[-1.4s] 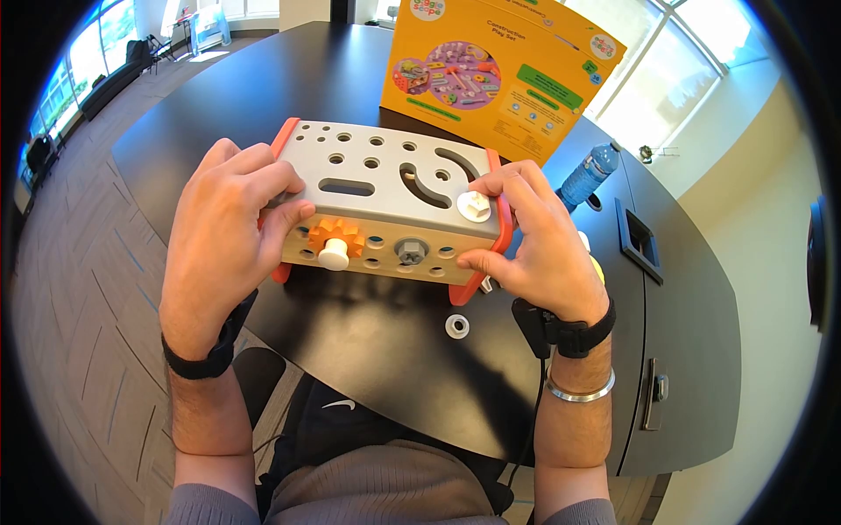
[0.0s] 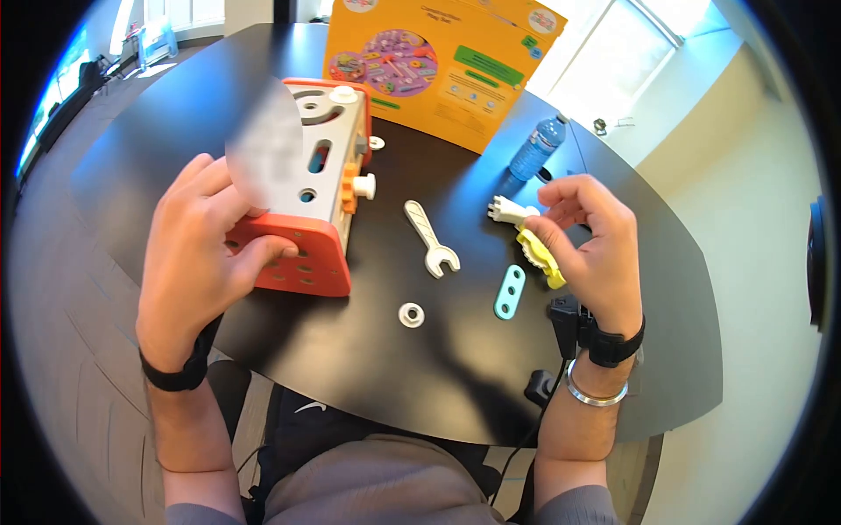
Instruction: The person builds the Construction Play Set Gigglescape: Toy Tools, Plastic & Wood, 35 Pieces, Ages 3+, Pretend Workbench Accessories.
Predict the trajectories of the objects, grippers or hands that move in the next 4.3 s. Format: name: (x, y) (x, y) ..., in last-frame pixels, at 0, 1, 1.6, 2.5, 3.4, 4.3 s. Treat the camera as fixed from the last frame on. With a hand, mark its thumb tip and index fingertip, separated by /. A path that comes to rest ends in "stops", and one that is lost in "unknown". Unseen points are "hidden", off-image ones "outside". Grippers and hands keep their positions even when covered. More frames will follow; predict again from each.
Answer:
wooden toy workbench with red ends: (309, 190) (317, 183) (313, 187) (316, 182) (339, 188) (371, 214)
white toy bolt: hidden (558, 309) (367, 331) (300, 257) (302, 254) (201, 146)
left hand: (276, 246)/(243, 208) (323, 313)/(320, 276) (248, 230)/(260, 209) (285, 259)/(278, 217) (299, 257)/(290, 205) (265, 206)/(205, 95)
right hand: (533, 215)/(551, 197) (559, 315)/(555, 301) (387, 351)/(367, 328) (313, 263)/(347, 259) (390, 259)/(411, 248) (480, 143)/(438, 154)

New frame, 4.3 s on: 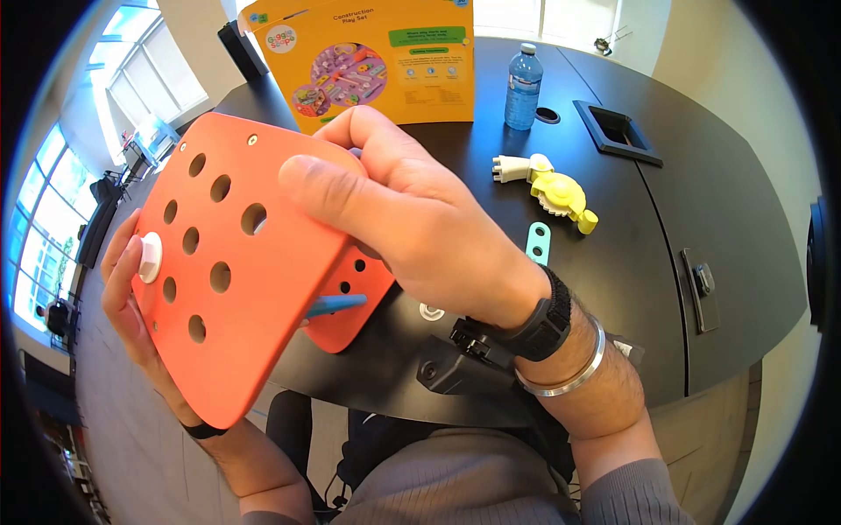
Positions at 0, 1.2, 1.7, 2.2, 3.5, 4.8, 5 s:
wooden toy workbench with red ends: (256, 256) (248, 235) (240, 227) (222, 226) (230, 234) (239, 237) (262, 241)
white toy bolt: (149, 257) (148, 226) (143, 226) (147, 245) (152, 255) (158, 263) (187, 286)
white toy nut: (360, 155) (360, 155) (360, 155) (360, 155) (360, 155) (294, 234) (260, 267)
left hand: (207, 274)/(138, 226) (181, 248)/(136, 215) (177, 248)/(133, 219) (136, 245)/(128, 228) (157, 272)/(138, 254) (215, 300)/(158, 265) (239, 330)/(180, 290)
right hand: (291, 157)/(308, 172) (437, 205)/(439, 194) (415, 231)/(419, 214) (360, 292)/(348, 242) (376, 183)/(368, 160) (291, 245)/(287, 206) (259, 281)/(264, 255)

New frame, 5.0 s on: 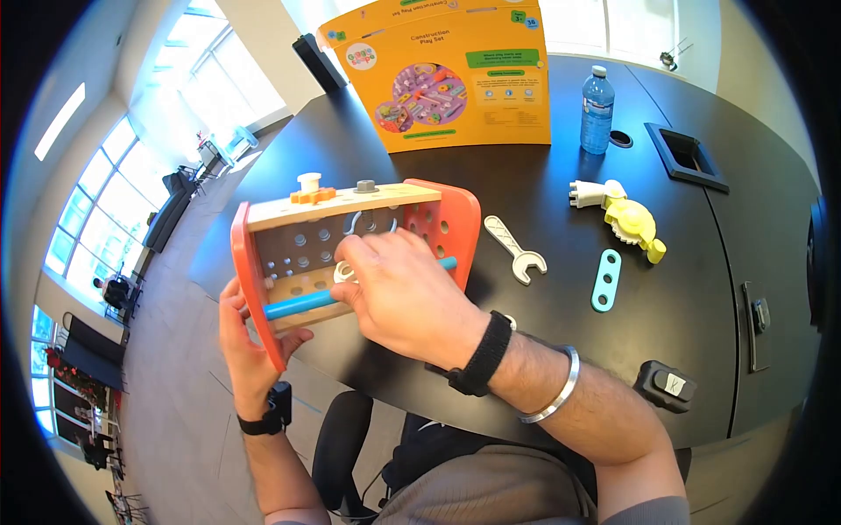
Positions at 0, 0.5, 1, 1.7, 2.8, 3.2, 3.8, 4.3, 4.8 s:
wooden toy workbench with red ends: (348, 249) (370, 264) (384, 270) (394, 264) (403, 260) (401, 261) (393, 258) stops
white toy bolt: (268, 282) (319, 309) (341, 323) hidden hidden hidden hidden hidden hidden
white toy nut: (344, 273) (370, 293) (392, 306) hidden hidden hidden hidden hidden hidden
left hand: (314, 328)/(260, 285) (308, 334)/(298, 308) (327, 335)/(323, 318) (324, 326)/(314, 327) (326, 335)/(321, 320) (327, 338)/(321, 317) stops
right hand: (343, 285)/(350, 262) (367, 303)/(370, 285) (388, 315)/(388, 296) (361, 320)/(361, 313) (344, 313)/(329, 293) (342, 310)/(337, 297) (335, 305)/(332, 299) (338, 298)/(338, 293) (337, 298)/(338, 295)

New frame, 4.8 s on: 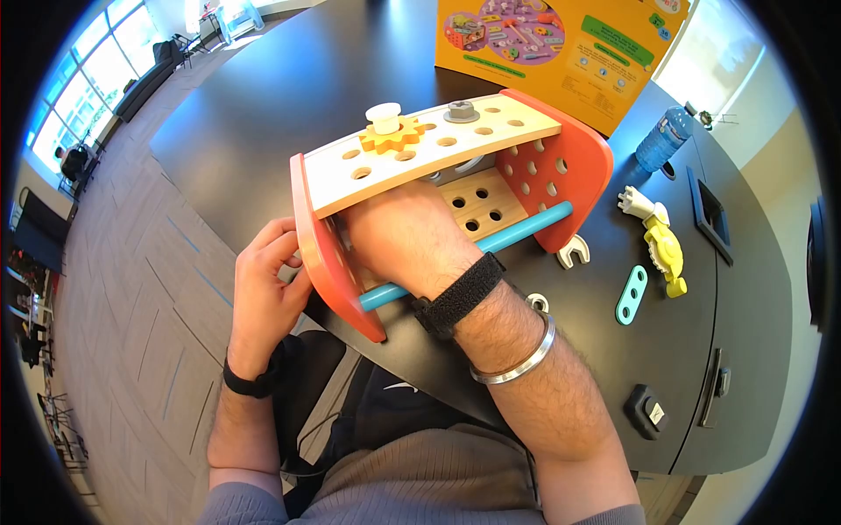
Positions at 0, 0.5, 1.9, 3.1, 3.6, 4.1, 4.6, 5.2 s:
wooden toy workbench with red ends: (444, 186) (446, 191) (449, 193) (434, 183) (436, 196) (393, 165) (394, 172) (403, 171)
white toy bolt: hidden hidden hidden hidden hidden (442, 47) (486, 110) (505, 108)
left hand: (315, 250)/(320, 226) (320, 254)/(319, 239) (327, 265)/(330, 246) (327, 262)/(324, 236) (336, 269)/(335, 242) (320, 270)/(277, 193) (317, 260)/(268, 170) (254, 234)/(221, 172)
right hand: (349, 214)/(350, 209) (348, 222)/(352, 220) (351, 224)/(347, 217) (430, 230)/(433, 219) (557, 90)/(562, 128) (537, 96)/(532, 104) (539, 168)/(531, 166) (641, 209)/(659, 197)

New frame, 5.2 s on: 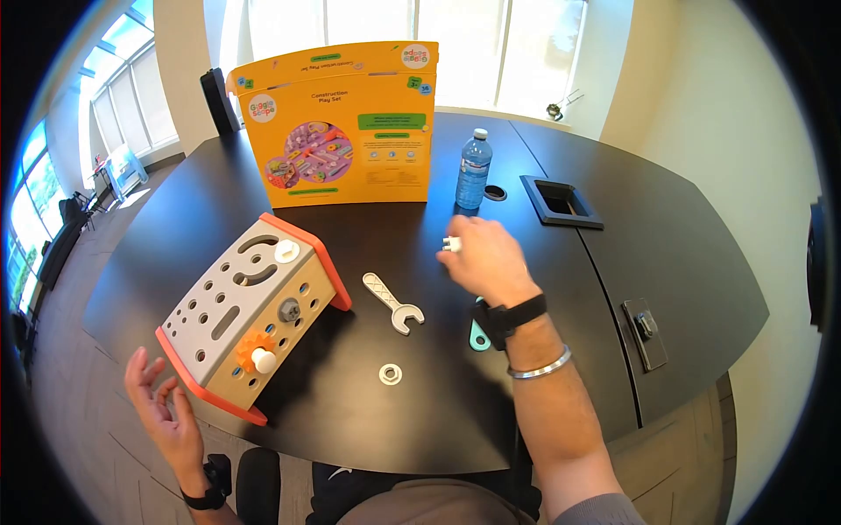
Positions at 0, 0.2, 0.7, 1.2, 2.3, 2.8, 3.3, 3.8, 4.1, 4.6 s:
yellow toy circular saw: (453, 244) (490, 258) (489, 263) (453, 247) (135, 297) (147, 299) (147, 298) (150, 297) (151, 296) (143, 297)
left hand: (178, 384)/(145, 347) (171, 411)/(152, 396) (405, 389)/(407, 354) (398, 361)/(361, 293) (161, 295)/(141, 264) (161, 300)/(148, 265) (167, 301)/(146, 264) (165, 312)/(144, 265) (168, 315)/(143, 269) (169, 304)/(166, 291)
right hand: (443, 256)/(457, 237) (489, 286)/(503, 245) (506, 293)/(504, 250) (497, 267)/(498, 251) (385, 435)/(361, 423) (379, 441)/(354, 428) (377, 445)/(356, 434) (369, 435)/(351, 417) (377, 393)/(376, 371) (466, 268)/(466, 246)

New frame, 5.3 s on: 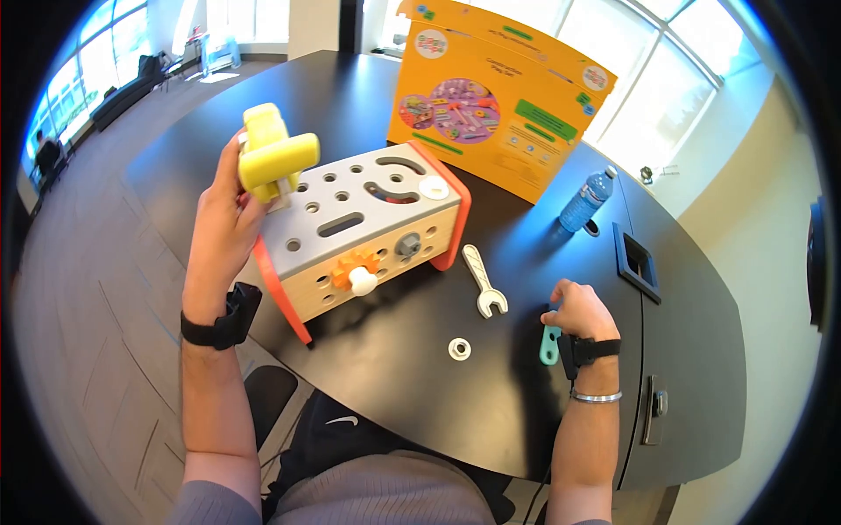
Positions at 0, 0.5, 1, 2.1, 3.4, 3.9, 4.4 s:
teal three-hole strip: (551, 337) (500, 283) (299, 220) (323, 227) (331, 221) stops
left hand: (265, 186)/(261, 142) (246, 189)/(232, 173) (284, 265)/(271, 226) (291, 294)/(276, 229) (291, 276)/(276, 222) (411, 404)/(405, 361) (285, 266)/(253, 249)
right hand: (544, 319)/(559, 300) (528, 291)/(529, 265) (355, 229)/(355, 211) (368, 233)/(368, 206) (537, 239)/(565, 208) (486, 324)/(490, 304) (472, 341)/(480, 320)

